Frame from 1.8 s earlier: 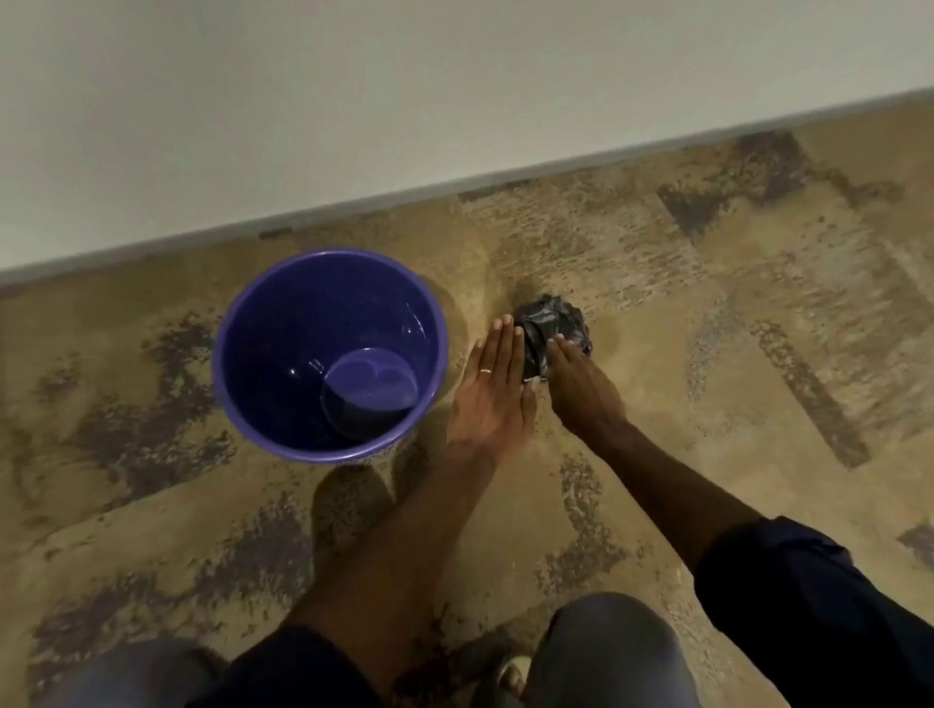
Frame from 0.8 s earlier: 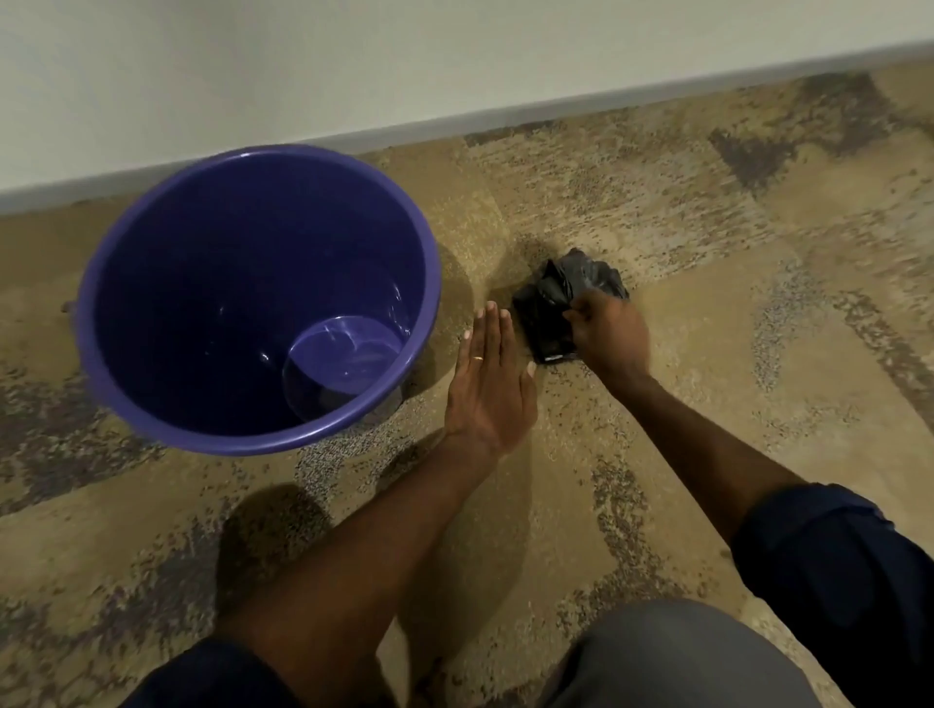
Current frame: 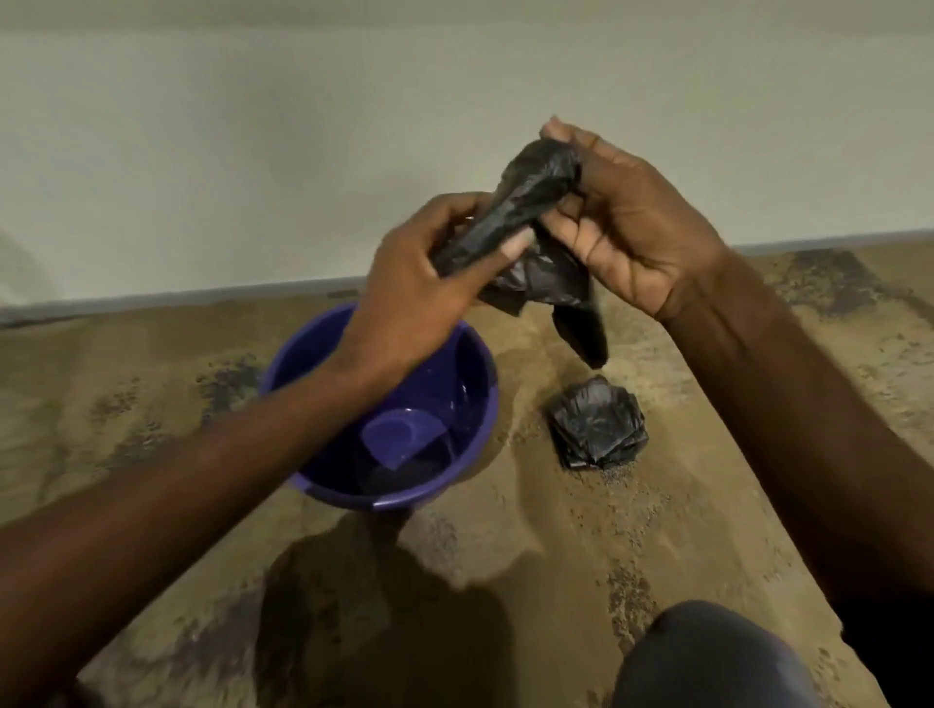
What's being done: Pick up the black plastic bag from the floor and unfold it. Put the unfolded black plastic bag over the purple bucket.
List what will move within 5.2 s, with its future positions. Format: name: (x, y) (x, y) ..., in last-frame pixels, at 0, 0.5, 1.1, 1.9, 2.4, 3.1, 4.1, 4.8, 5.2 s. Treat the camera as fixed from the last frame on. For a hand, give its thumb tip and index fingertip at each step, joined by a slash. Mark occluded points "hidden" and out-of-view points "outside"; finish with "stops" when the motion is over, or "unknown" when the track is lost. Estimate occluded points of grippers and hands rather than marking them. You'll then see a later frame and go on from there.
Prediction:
black plastic bag: (528, 226) (285, 256) (377, 252) (389, 330) (322, 384) (375, 372) (402, 456) (384, 409) (384, 389)
left hand: (520, 241)/(503, 206) (223, 235)/(279, 236) (299, 302)/(235, 304) (336, 317)/(327, 323) (245, 293)/(255, 298) (301, 395)/(300, 381) (253, 520)/(278, 428) (257, 408)/(278, 366) (277, 304)/(278, 341)
right hand: (550, 146)/(543, 140) (385, 310)/(352, 353) (393, 219)/(415, 206) (403, 287)/(430, 278) (416, 430)/(404, 400) (518, 323)/(492, 308) (514, 383)/(514, 397) (479, 323)/(486, 344) (478, 315)/(471, 317)

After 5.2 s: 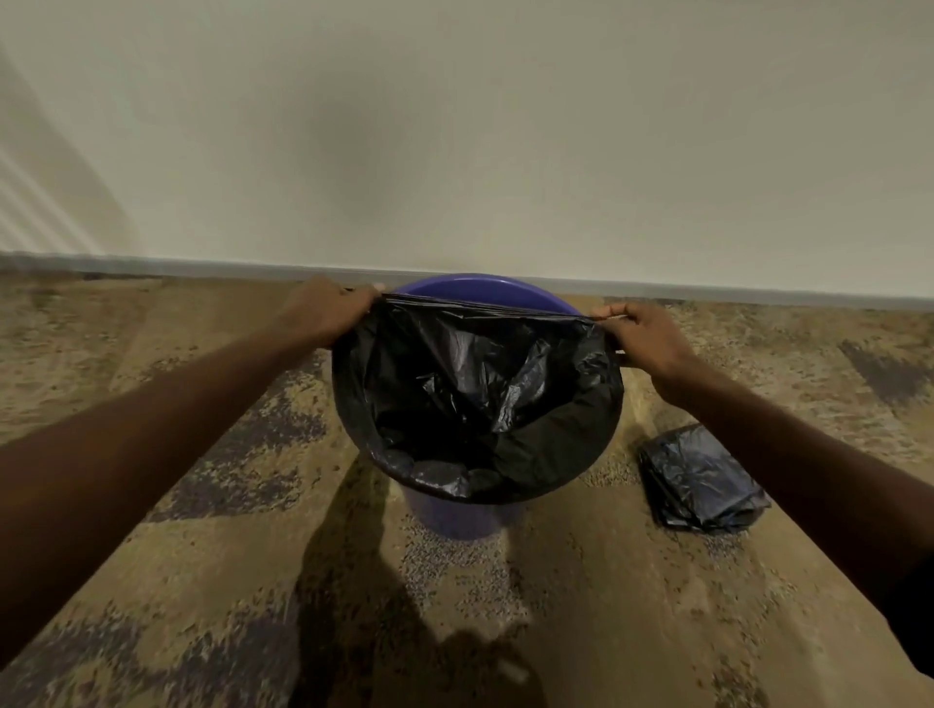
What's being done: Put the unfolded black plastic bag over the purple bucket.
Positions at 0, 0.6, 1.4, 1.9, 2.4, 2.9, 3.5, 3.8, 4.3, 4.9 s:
black plastic bag: (476, 397) (465, 424) (480, 439) (473, 451) (470, 454) (469, 456) (472, 451) (483, 444) stops
left hand: (378, 277)/(366, 323) (385, 324)/(347, 345) (441, 291)/(426, 292) (413, 303)/(384, 326) (403, 306)/(379, 331) (424, 308)/(414, 313) (409, 312)/(402, 338) (369, 308)/(380, 349) (362, 340)/(348, 371) (330, 377)/(336, 381)
right hand: (602, 325)/(590, 327) (576, 335)/(565, 347) (590, 319)/(576, 320) (541, 311)/(550, 317) (537, 337)/(536, 320) (534, 308)/(537, 314) (543, 332)/(548, 350) (567, 321)/(552, 348) (567, 330)/(556, 349) (575, 331)/(571, 361)

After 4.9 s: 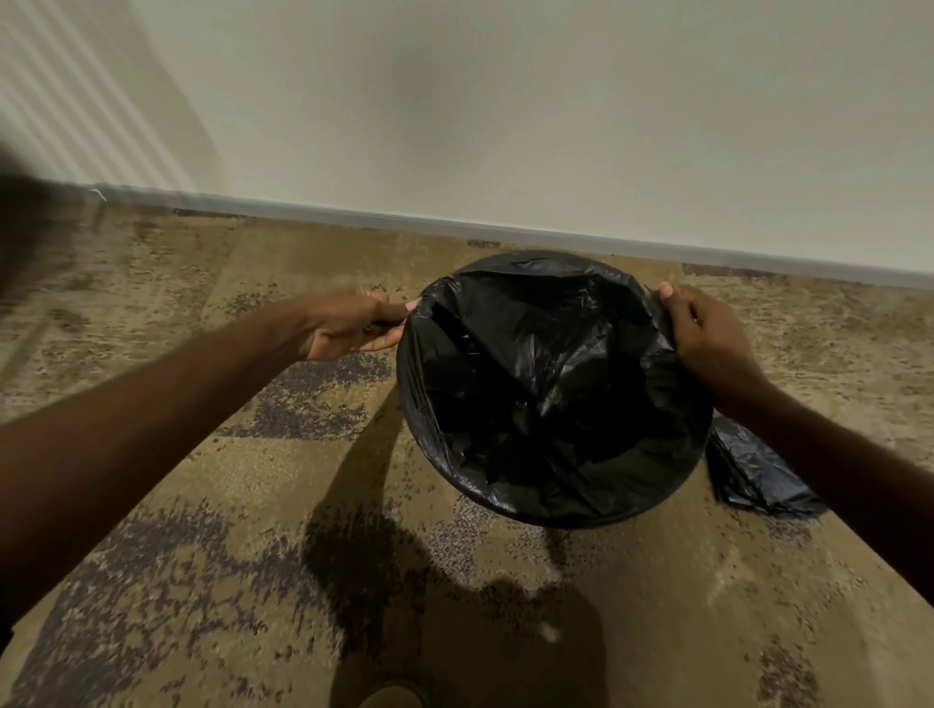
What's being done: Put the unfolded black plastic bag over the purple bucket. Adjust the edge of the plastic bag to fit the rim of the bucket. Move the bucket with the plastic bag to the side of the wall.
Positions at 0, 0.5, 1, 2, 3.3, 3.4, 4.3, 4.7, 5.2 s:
black plastic bag: (555, 388) (559, 394) (558, 391) (552, 391) (558, 398) (560, 397) (428, 256) (101, 6) outside
purple bucket: (555, 390) (555, 390) (555, 390) (555, 390) (555, 390) (555, 390) (412, 231) outside outside
left hand: (408, 314)/(414, 318) (398, 358)/(412, 355) (395, 358)/(399, 345) (408, 413)/(426, 398) (469, 292)/(450, 283) (447, 323)/(443, 318) (254, 220)/(273, 234) outside outside
right hand: (665, 286)/(654, 319) (687, 318)/(659, 341) (676, 338)/(657, 357) (663, 354)/(671, 318) (679, 372)/(669, 345) (711, 369)/(722, 352) (590, 262)/(579, 247) (339, 6)/outside outside

